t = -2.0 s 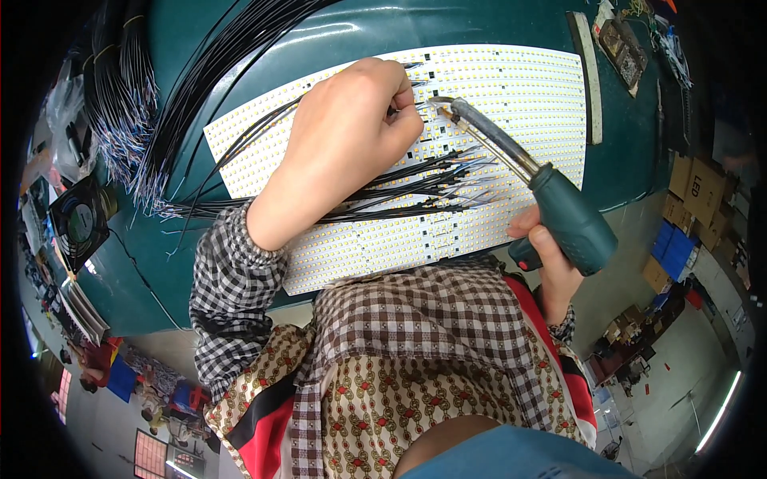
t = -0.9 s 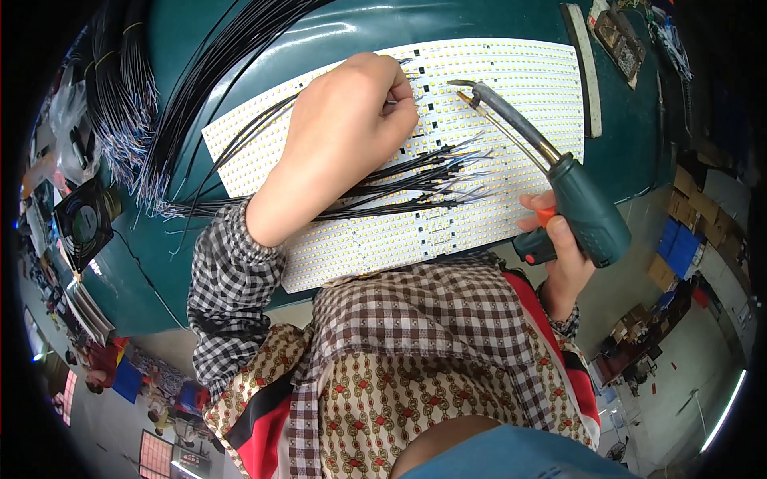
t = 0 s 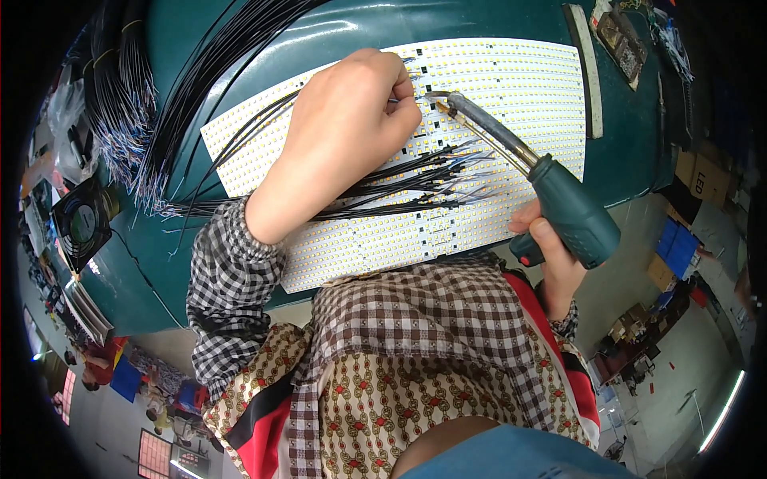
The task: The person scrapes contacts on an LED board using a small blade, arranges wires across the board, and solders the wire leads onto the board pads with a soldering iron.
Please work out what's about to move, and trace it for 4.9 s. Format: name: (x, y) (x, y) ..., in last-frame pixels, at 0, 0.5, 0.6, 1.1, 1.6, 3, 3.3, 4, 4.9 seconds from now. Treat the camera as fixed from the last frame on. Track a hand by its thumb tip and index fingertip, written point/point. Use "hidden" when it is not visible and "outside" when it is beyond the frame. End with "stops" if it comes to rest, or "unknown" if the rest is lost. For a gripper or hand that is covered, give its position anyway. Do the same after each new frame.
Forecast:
green soldering gun: (554, 186) (552, 185) (557, 187) (573, 187) (589, 182) (576, 187) (569, 195) (550, 196) (558, 194)
right hand: (526, 221)/(529, 208) (527, 221)/(526, 210) (522, 222)/(526, 211) (547, 218)/(541, 209) (570, 206)/(563, 192) (559, 217)/(558, 180) (545, 225)/(546, 191) (530, 227)/(524, 218) unknown

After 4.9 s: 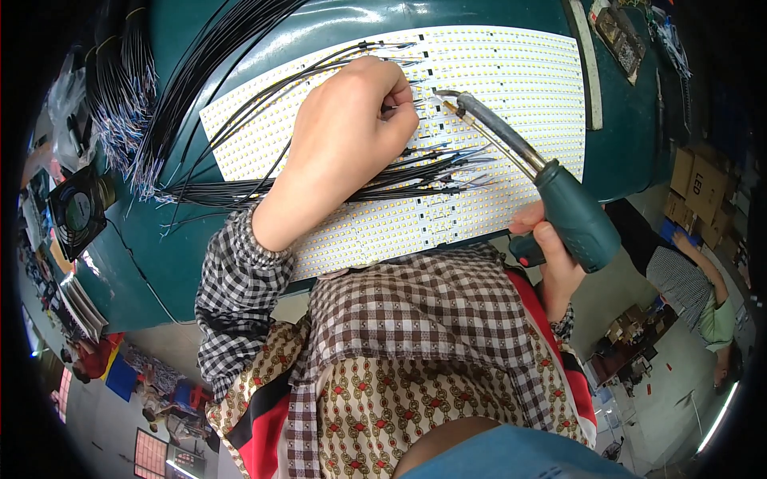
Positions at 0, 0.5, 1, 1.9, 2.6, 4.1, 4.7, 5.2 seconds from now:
green soldering gun: (560, 189) (564, 188) (562, 191) (563, 193) (591, 197) (635, 136) stops

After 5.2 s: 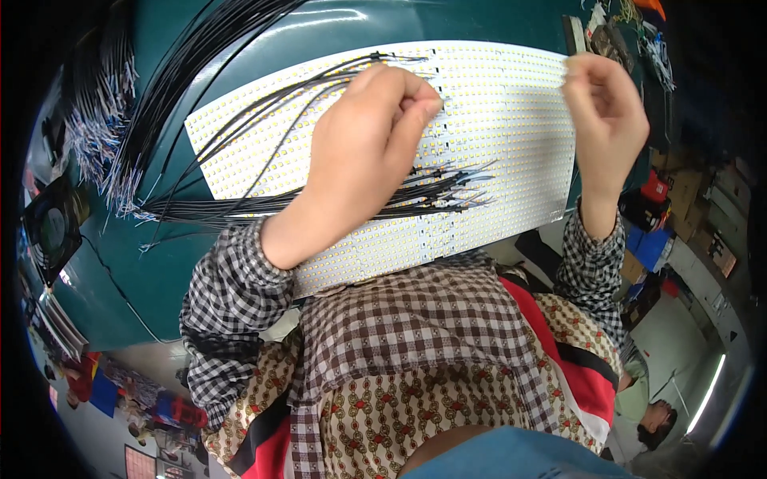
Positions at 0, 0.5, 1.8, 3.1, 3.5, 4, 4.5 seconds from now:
left hand: (429, 114)/(418, 111) (431, 112)/(419, 108) (431, 113)/(425, 111) (445, 132)/(442, 126) (446, 132)/(447, 127) (445, 133)/(447, 123) (444, 148)/(446, 139)
right hand: (566, 78)/(566, 68) (466, 111)/(464, 101) (529, 81)/(526, 71) (479, 136)/(481, 125) (516, 94)/(518, 88) (485, 131)/(481, 114) (477, 144)/(472, 133)

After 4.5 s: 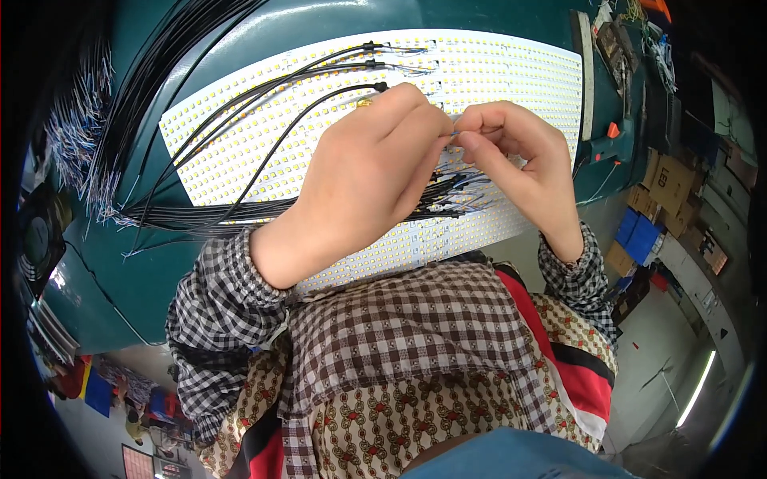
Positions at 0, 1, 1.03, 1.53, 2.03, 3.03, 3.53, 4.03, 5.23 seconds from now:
green soldering gun: (624, 134) (607, 115) (607, 116) (636, 144) (585, 207) (529, 209) (616, 194) (584, 160) (613, 201)
black lead wire: (277, 144) (277, 144) (277, 144) (262, 170) (252, 158) (264, 156) (272, 128) stops
left hand: (435, 144)/(437, 135) (396, 93)/(399, 100) (397, 94)/(400, 101) (390, 125)/(384, 105) (366, 107)/(358, 69) (384, 112)/(378, 73) (259, 98)/(259, 64) unknown
right hand: (469, 140)/(464, 129) (586, 113)/(583, 130) (588, 115)/(584, 134) (615, 139)/(606, 156) (575, 240)/(559, 194) (492, 242)/(502, 199) (600, 220)/(579, 183) (581, 176)/(569, 151) (613, 221)/(604, 193)

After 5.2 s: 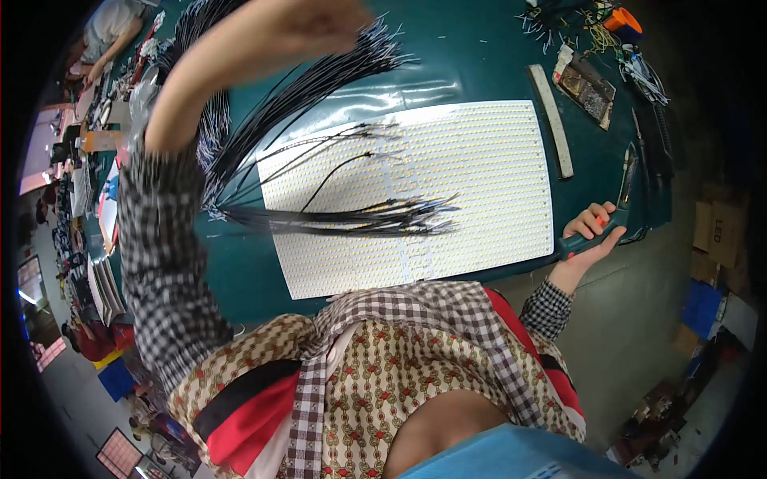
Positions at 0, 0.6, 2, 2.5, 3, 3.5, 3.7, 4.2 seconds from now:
green soldering gun: (618, 216) (626, 211) (567, 241) (561, 249) (554, 253) (545, 254) stops
left hand: (362, 51)/(381, 26) (411, 195)/(413, 184) (408, 177)/(403, 171) stops
right hand: (623, 235)/(611, 210) (629, 229)/(617, 204) (559, 273)/(540, 235) (549, 279)/(535, 241) (539, 283)/(530, 245) (527, 287)/(524, 249) (523, 290)/(521, 250) (517, 292)/(519, 250)

